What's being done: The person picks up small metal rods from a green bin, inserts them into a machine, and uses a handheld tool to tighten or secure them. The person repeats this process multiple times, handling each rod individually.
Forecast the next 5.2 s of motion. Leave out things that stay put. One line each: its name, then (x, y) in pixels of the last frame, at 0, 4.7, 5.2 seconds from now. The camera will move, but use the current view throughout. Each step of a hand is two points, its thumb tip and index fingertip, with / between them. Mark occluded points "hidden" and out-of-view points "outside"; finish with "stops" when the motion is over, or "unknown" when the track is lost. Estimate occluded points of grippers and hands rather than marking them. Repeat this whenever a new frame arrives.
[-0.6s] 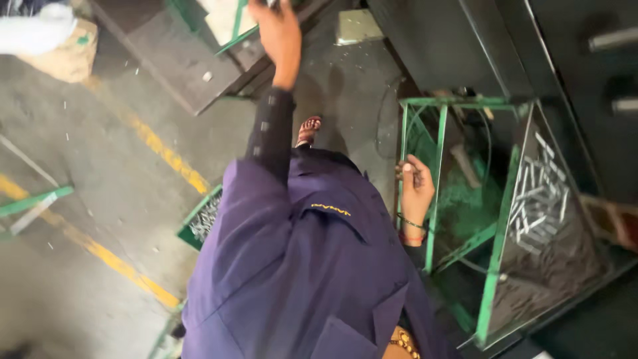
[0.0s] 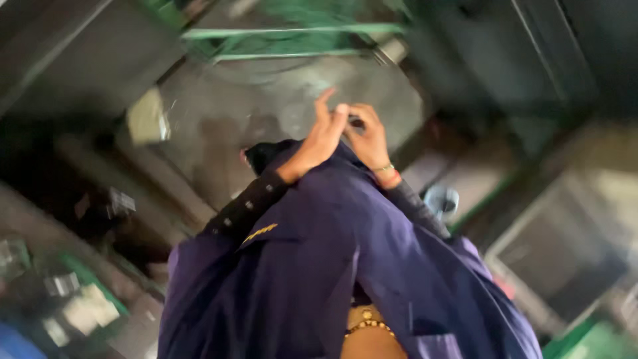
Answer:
small hollow metal rod: (355, 122) hidden (425, 134)
long metal pin gauge: hidden (545, 251) (545, 226)
left hand: (340, 111)/(330, 91) (464, 106)/(461, 113) (443, 132)/(442, 135)
right hand: (342, 121)/(344, 109) (499, 128)/(509, 125) unknown

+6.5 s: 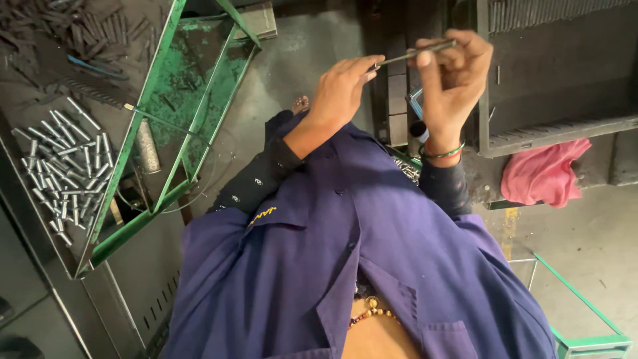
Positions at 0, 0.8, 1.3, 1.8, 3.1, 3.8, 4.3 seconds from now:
small hollow metal rod: (375, 68) (356, 73) (404, 70) (429, 65) (448, 49) (441, 42) (437, 39)
long metal pin gauge: (417, 52) (494, 88) (527, 103) stops
short metal plug gauge: (496, 76) (496, 76) hidden hidden (495, 53) (473, 48) (472, 54)
left hand: (372, 74)/(381, 58) (356, 78)/(366, 65) (406, 78)/(418, 66) (431, 72)/(443, 62) (450, 48)/(453, 50) (443, 30)/(451, 38) (442, 25)/(446, 26)

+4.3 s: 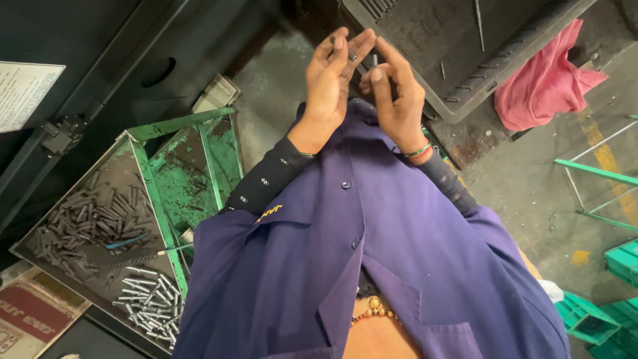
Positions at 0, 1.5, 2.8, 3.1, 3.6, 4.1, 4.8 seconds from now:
small hollow metal rod: (346, 52) (374, 73) outside hidden hidden hidden hidden
short metal plug gauge: (375, 62) (383, 76) hidden hidden hidden hidden hidden
left hand: (341, 41)/(347, 34) (358, 69)/(374, 54) (311, 95)/(311, 81) (289, 143)/(289, 133) (267, 204)/(258, 196) (299, 301)/(294, 297) outside
right hand: (373, 73)/(380, 53) (383, 76)/(393, 69) outside outside (246, 123)/(235, 115) (277, 311)/(271, 314) outside

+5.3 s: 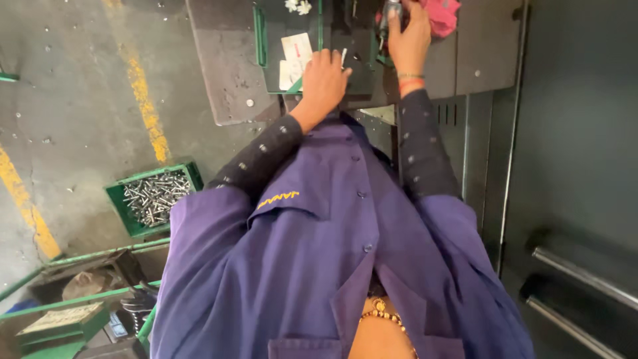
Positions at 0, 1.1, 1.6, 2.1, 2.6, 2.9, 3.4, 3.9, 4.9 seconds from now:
green and black micrometer: (392, 20) (385, 54) (380, 52) (381, 49) (379, 45) (382, 47) stops
small machined metal rod: (343, 58) (358, 68) (358, 78) stops
left hand: (351, 71)/(339, 55) (348, 82)/(358, 63) (344, 84)/(361, 69) (340, 82)/(361, 69) stops
right hand: outside (405, 9)/(398, 18) (404, 8)/(393, 18) (411, 12)/(396, 13) (403, 4)/(395, 9) (408, 9)/(396, 11) (404, 8)/(396, 14) (414, 13)/(401, 19) (408, 14)/(402, 17)

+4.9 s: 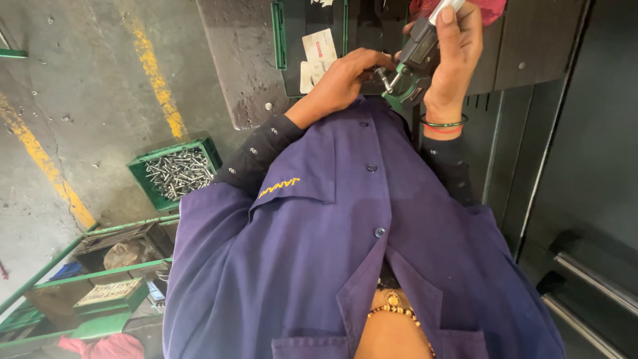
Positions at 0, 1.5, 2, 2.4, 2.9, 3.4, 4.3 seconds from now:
green and black micrometer: (418, 52) outside (444, 1) hidden hidden hidden hidden
left hand: (362, 77)/(389, 64) outside (399, 136)/(416, 131) (378, 227)/(388, 226) (344, 276)/(348, 278) (355, 334)/(356, 336) (335, 340)/(335, 342)
right hand: (451, 12)/(443, 12) (452, 8)/outside (405, 156)/(410, 148) (358, 257)/(361, 248) (321, 310)/(323, 304) outside outside

